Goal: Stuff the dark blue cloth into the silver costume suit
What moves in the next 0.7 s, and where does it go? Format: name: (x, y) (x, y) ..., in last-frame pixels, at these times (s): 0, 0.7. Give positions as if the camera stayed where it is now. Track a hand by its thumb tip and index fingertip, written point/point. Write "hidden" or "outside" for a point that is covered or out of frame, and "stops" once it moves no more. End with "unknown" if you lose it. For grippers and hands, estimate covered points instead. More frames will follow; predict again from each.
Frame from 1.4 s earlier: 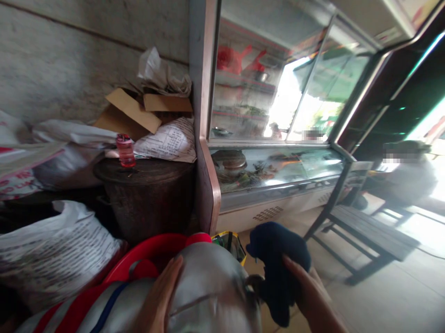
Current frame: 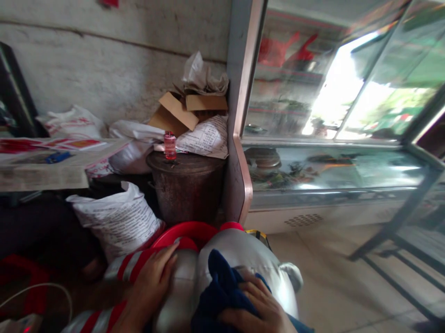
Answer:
dark blue cloth: (224, 294) (212, 294)
left hand: (176, 259)/(180, 246) (156, 267)/(167, 254)
right hand: (223, 325)/(215, 306) outside/(169, 327)

